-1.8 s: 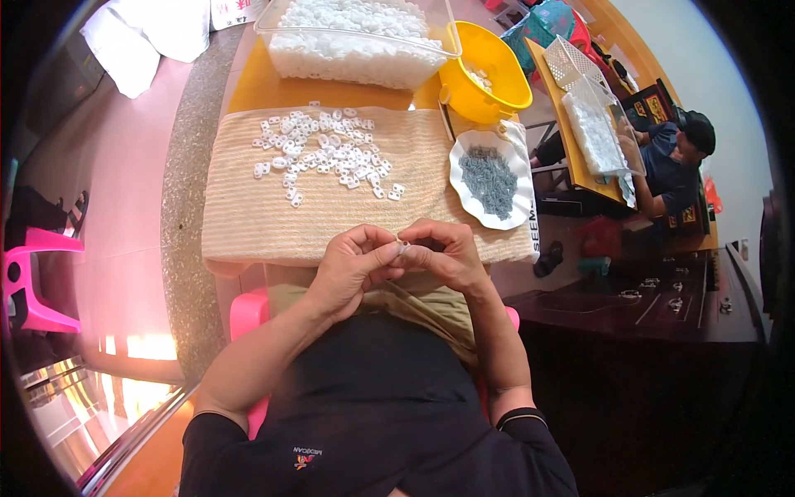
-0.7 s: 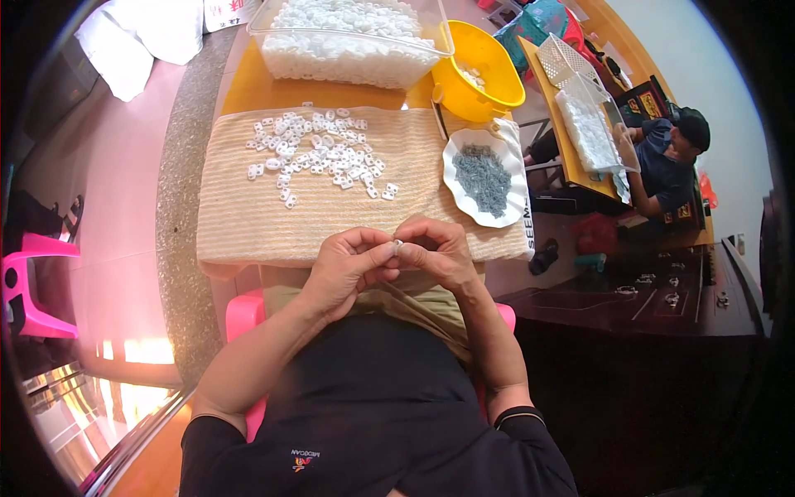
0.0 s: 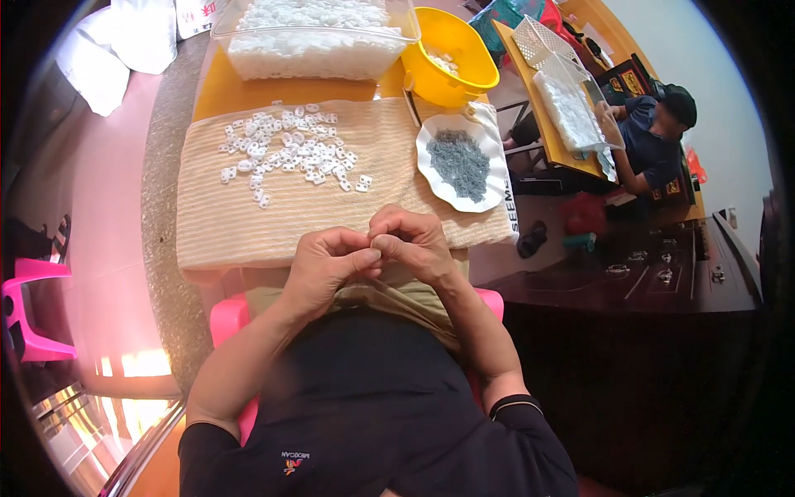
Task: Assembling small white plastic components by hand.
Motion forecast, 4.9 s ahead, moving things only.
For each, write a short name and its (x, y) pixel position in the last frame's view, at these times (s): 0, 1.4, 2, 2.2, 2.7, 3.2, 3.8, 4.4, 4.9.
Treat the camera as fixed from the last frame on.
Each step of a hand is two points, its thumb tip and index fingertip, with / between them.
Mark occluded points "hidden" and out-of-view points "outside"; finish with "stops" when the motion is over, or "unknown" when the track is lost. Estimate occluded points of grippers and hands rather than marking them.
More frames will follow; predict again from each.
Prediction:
small white plastic base piece: (373, 246) (371, 243) (374, 242) (376, 242) (375, 243) (375, 243) (371, 246) (370, 236) (347, 221)
left hand: (372, 251)/(377, 244) (371, 250)/(371, 237) (369, 247)/(372, 237) (370, 247)/(373, 237) (369, 244)/(372, 238) (368, 246)/(371, 238) (369, 250)/(371, 241) (366, 239)/(368, 229) (344, 224)/(345, 218)
right hand: (378, 241)/(375, 239) (442, 199)/(444, 193) (409, 223)/(405, 213) (393, 236)/(388, 231) (387, 241)/(383, 237) (384, 243)/(381, 241) (379, 247)/(376, 249) (387, 237)/(379, 231) (346, 168)/(342, 160)

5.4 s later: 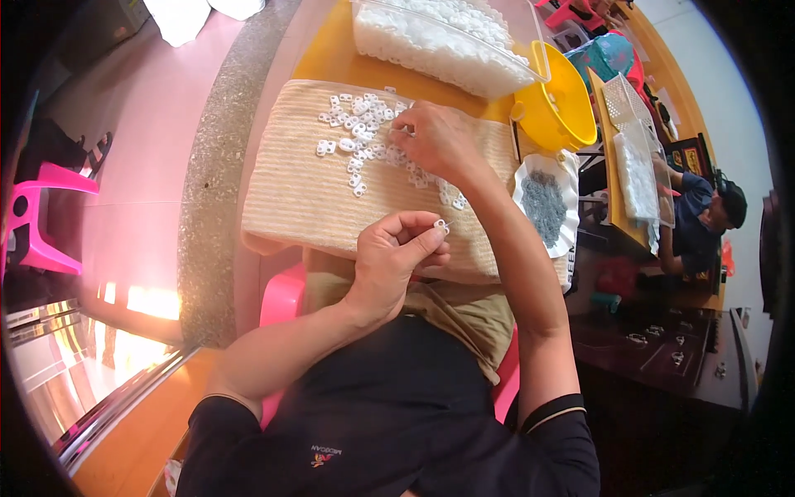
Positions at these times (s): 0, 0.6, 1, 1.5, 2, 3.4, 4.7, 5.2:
small white plastic base piece: (442, 226) (439, 226) (440, 229) (439, 228) (441, 229) (443, 234) hidden (448, 242)
small white plastic cover piece: (406, 129) (449, 193) (452, 221) (448, 231) (449, 233) (454, 235) stops
right hand: (400, 136)/(405, 131) (456, 201)/(448, 182) (458, 231)/(450, 211) (457, 239)/(449, 224) (454, 242)/(447, 226) (461, 244)/(451, 225) (463, 245)/(455, 225) (460, 249)/(450, 230)

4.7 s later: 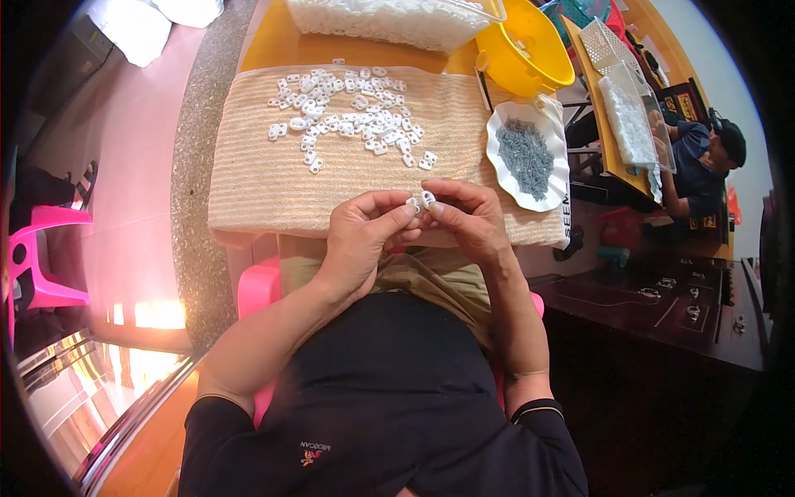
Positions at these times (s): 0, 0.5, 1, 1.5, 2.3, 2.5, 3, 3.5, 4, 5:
small white plastic base piece: hidden (415, 206) (420, 206) (427, 210) (432, 216) (444, 201) hidden hidden hidden hidden
small white plastic cover piece: (427, 199) (424, 203) (426, 204) (431, 207) (433, 214) (445, 199) hidden hidden hidden hidden
right hand: (435, 207)/(424, 186) (431, 212)/(419, 193) (434, 213)/(420, 193) (438, 218)/(425, 196) (438, 227)/(429, 209) (452, 199)/(449, 188) (534, 66)/(534, 57) (408, 83)/(398, 75) (383, 78)/(384, 74) (385, 81)/(374, 74)

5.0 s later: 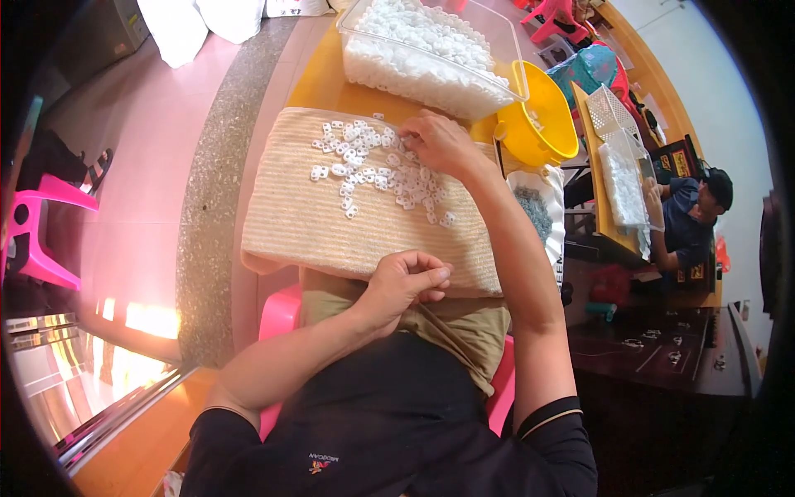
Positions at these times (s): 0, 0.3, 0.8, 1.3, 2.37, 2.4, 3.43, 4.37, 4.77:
small white plastic base piece: (448, 220) (448, 220) (448, 220) (450, 222) (449, 270) (450, 270) (451, 282) (452, 286) hidden
right hand: (416, 141)/(407, 132) (427, 156)/(426, 154) (456, 213)/(455, 206) (455, 221)/(456, 220) (451, 274)/(448, 271) (451, 275)/(448, 271) (521, 235)/(525, 224) stops

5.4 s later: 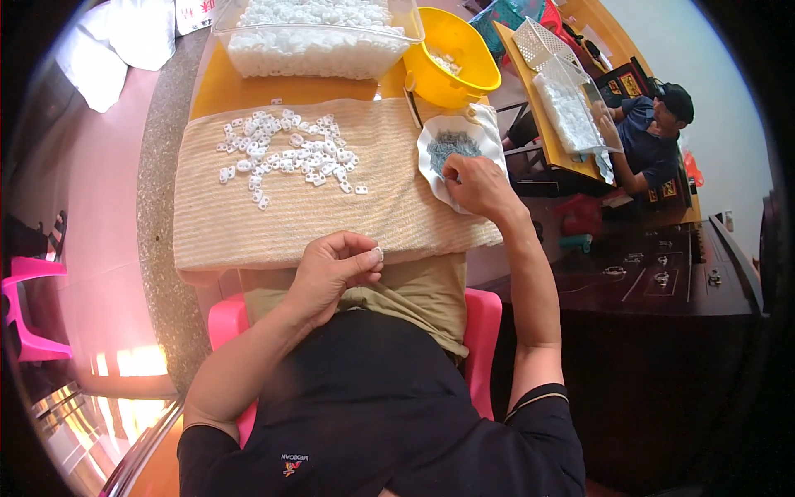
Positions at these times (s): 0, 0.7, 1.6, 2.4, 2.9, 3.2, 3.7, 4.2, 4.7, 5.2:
right hand: (454, 177)/(453, 173) (455, 173)/(454, 164) (406, 221)/(410, 211) (390, 242)/(387, 231) (379, 243)/(379, 247) (378, 239)/(376, 248) (383, 238)/(377, 241) (380, 239)/(377, 238) (377, 240)/(381, 239) (455, 182)/(457, 182)

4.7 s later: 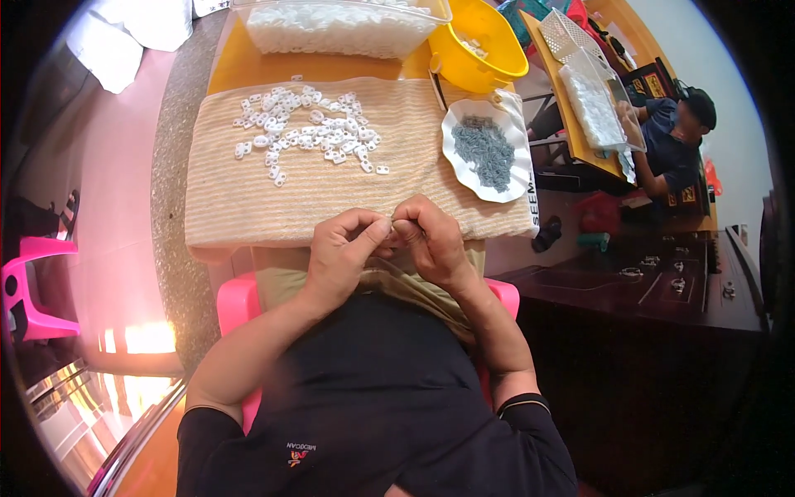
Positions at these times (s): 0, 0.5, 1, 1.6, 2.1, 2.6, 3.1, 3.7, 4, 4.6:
left hand: (383, 222)/(391, 227) (385, 220)/(388, 227) (392, 228)/(397, 233) (388, 221)/(395, 219) (383, 220)/(387, 212) stops
right hand: (397, 222)/(401, 221) (480, 167)/(482, 168) (406, 230)/(401, 225) (410, 219)/(406, 220) (404, 218)/(400, 222) (402, 219)/(398, 223) (399, 220)/(395, 224) (393, 220)/(387, 223) (400, 215)/(391, 214) (398, 218)/(391, 225)

